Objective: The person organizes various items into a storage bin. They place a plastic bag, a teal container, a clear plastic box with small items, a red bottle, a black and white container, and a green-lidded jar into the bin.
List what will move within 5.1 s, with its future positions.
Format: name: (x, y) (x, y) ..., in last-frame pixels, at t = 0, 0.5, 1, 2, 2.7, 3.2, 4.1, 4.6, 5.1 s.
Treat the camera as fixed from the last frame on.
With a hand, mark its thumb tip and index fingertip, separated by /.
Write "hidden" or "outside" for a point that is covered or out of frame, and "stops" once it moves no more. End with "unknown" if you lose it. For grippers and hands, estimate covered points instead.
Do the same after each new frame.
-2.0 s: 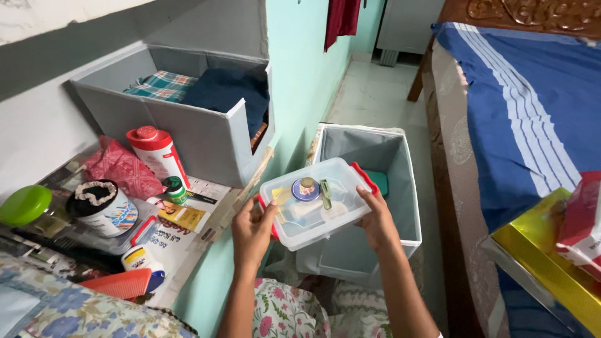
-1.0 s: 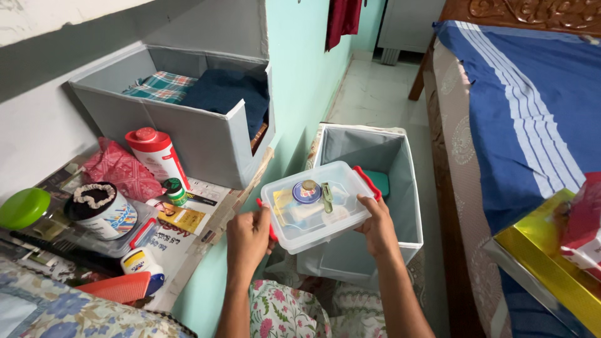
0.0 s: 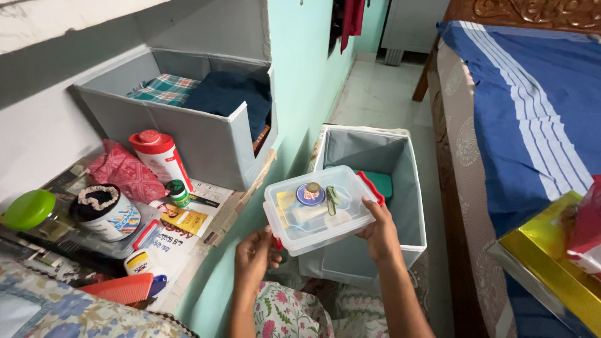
clear plastic box with red latches: (321, 215) (320, 216) (314, 222) (314, 223) (305, 222) (308, 225) (305, 226) (305, 229) (312, 227)
clear plastic lid: (320, 208) (319, 210) (313, 215) (312, 216) (304, 215) (307, 218) (303, 220) (304, 222) (312, 220)
small round blue tin with pale base: (311, 195) (311, 195) (311, 195) (311, 195) (311, 195) (311, 195) (290, 207) (304, 195) (315, 186)
small greenish metal nail clipper: (331, 200) (331, 200) (331, 200) (331, 200) (331, 200) (314, 195) hidden hidden hidden
left hand: (267, 230)/(277, 237) (303, 259)/(243, 199) (302, 256)/(245, 197) (300, 256)/(249, 196) (298, 256)/(245, 197) (296, 258)/(244, 200) (298, 258)/(246, 199) stops
right hand: (368, 200)/(363, 188) (367, 202)/(361, 190) (362, 208)/(356, 196) (360, 211)/(355, 199) (329, 229)/(308, 198) (319, 208)/(322, 190) (297, 218)/(298, 195) (303, 191)/(301, 179) (313, 165)/(316, 172)

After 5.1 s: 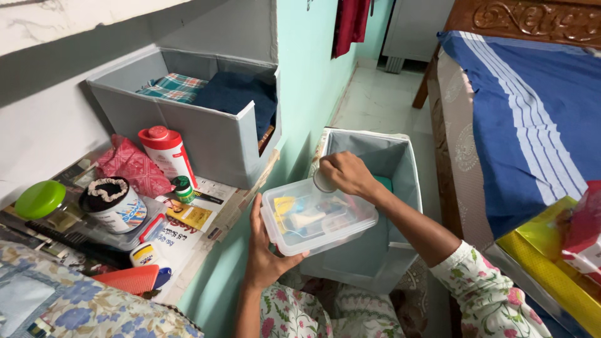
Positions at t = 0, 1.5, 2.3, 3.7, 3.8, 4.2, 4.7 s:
clear plastic lid: (318, 215) (308, 198) (269, 180) (283, 167) stops
small round blue tin with pale base: (324, 180) hidden hidden (312, 227) stops
right hand: (320, 162)/(322, 170) (319, 226)/(320, 212) (283, 177)/(276, 169) (305, 245)/(289, 229) (305, 237)/(291, 222) (288, 217)/(274, 202) (287, 216)/(282, 213)

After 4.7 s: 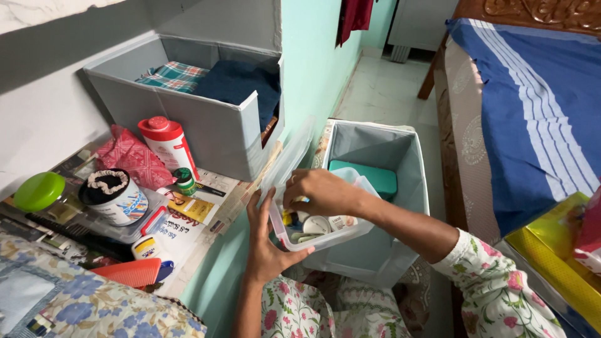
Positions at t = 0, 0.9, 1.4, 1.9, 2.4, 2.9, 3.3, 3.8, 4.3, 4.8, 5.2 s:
clear plastic box with red latches: (324, 214) (328, 208) (327, 206) (329, 209) (327, 212) (323, 213) (323, 203) (328, 200) (321, 218) stops
yellow and blue sachet: (291, 212) (362, 129) hidden hidden hidden hidden hidden hidden hidden hidden hidden
small green jar with dark cap: (184, 180) (184, 180) (184, 180) (184, 180) (184, 180) (184, 180) (178, 188) (204, 183) (243, 177) (328, 193) (320, 198)
right hand: (291, 210)/(286, 206) (377, 119)/(372, 116) (380, 92)/(375, 90) (319, 143)/(305, 117) (303, 154)/(292, 142) (242, 177)/(227, 171) (189, 186)/(180, 179) (177, 190)/(176, 174) (244, 187)/(246, 160) (338, 203)/(336, 183) (332, 204)/(331, 198)

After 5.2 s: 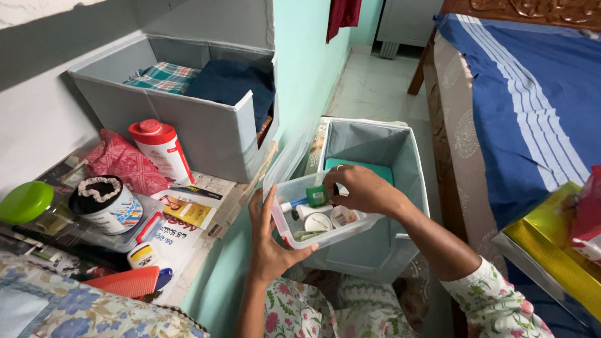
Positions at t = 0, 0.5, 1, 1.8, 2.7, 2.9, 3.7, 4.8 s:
clear plastic box with red latches: (325, 213) (325, 212) (331, 199) (327, 199) (321, 212) (324, 210) (333, 207) (329, 209)
clear plastic lid: (288, 158) (289, 155) (285, 151) (281, 158) (271, 187) (273, 184) (294, 154) (295, 157)
yellow bottle with white cap: (185, 209) (185, 209) (185, 209) (167, 207) (225, 162) (270, 156) (344, 205) (333, 215)
right hand: (333, 201)/(332, 194) (333, 199)/(327, 186) (248, 215)/(242, 200) (189, 220)/(184, 211) (244, 150)/(242, 145) (292, 143)/(290, 138) (357, 188)/(355, 187) (348, 203)/(334, 200)

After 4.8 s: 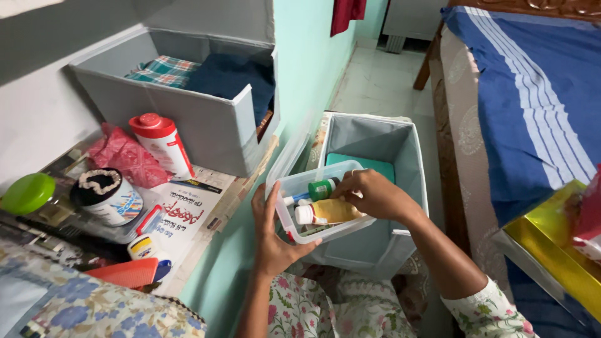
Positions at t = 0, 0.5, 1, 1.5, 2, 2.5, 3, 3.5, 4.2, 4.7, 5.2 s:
clear plastic lid: (291, 152) (289, 153) (289, 153) (289, 156) (286, 169) (308, 169) (319, 185) (326, 190) (327, 193) (330, 199) (331, 200)
left hand: (319, 238)/(276, 182) (318, 238)/(274, 182) (319, 239)/(274, 182) (318, 239)/(275, 184) (318, 241)/(276, 187) (319, 241)/(259, 188) (318, 240)/(261, 187) (321, 240)/(269, 185) (322, 240)/(279, 187) (322, 239)/(280, 187) (323, 241)/(287, 189)
right hand: (345, 199)/(331, 195) (335, 204)/(323, 198) (334, 204)/(324, 199) (327, 164)/(316, 144) (298, 151)/(290, 146) (340, 158)/(331, 152) (347, 199)/(340, 190) (351, 221)/(342, 206) (357, 221)/(340, 212) (357, 229)/(341, 221) (356, 234)/(342, 222)

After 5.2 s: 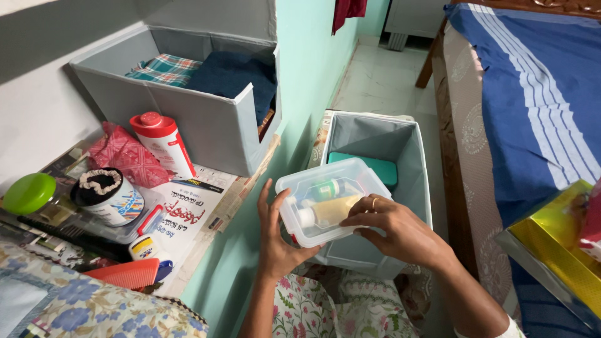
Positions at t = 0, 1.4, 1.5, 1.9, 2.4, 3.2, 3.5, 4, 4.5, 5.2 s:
left hand: (324, 241)/(288, 189) (318, 243)/(284, 189) (319, 242)/(283, 189) (317, 243)/(282, 190) (317, 243)/(280, 190) (293, 237)/(285, 208) (279, 232)/(282, 210) (299, 228)/(269, 200) (285, 211)/(270, 194) (290, 212)/(272, 192)
right hand: (357, 235)/(343, 223) (374, 181)/(370, 189) (373, 181)/(368, 191) (372, 180)/(379, 171) (371, 189)/(389, 162) (376, 192)/(390, 167) (376, 192)/(390, 168) (377, 193)/(392, 169) (378, 193)/(386, 179) (380, 193)/(388, 180)

